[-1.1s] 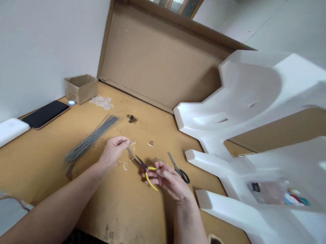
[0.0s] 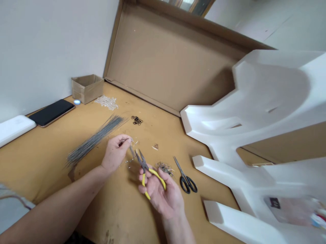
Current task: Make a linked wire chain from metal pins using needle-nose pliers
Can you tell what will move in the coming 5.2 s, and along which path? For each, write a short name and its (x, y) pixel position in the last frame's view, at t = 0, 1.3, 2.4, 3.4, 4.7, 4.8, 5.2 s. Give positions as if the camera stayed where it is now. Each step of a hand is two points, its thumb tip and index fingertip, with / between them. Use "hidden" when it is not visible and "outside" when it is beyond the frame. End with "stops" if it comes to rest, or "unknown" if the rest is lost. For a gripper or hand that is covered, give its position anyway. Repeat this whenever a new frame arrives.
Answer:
wire loop with linked metal pins: (129, 152) (134, 157) (130, 161) (128, 164) (126, 163) stops
left hand: (132, 139)/(132, 143) (137, 146)/(139, 149) (137, 150)/(137, 154) (137, 154)/(133, 156) (135, 154)/(131, 155) (135, 154)/(130, 154) (136, 151)/(130, 153)
right hand: (157, 167)/(147, 167) (155, 168)/(143, 172) (152, 174)/(139, 175) (148, 178)/(145, 188) (141, 177)/(140, 174) (141, 177)/(140, 173) (143, 179)/(138, 185)

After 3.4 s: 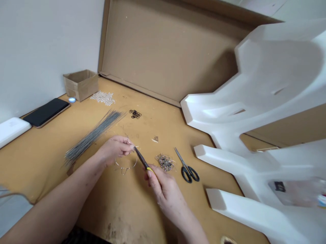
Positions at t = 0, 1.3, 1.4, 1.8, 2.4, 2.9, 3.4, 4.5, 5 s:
left hand: (135, 147)/(131, 150) (133, 148)/(129, 149) (134, 148)/(129, 148) (134, 145)/(128, 147) (135, 146)/(132, 149) (133, 144)/(130, 146) stops
right hand: (147, 170)/(145, 180) (141, 170)/(141, 167) (141, 170)/(140, 166) (143, 172)/(138, 178) (142, 168)/(141, 185) (144, 168)/(135, 177) (147, 164)/(134, 169) (145, 160)/(135, 165) (145, 163)/(136, 167)

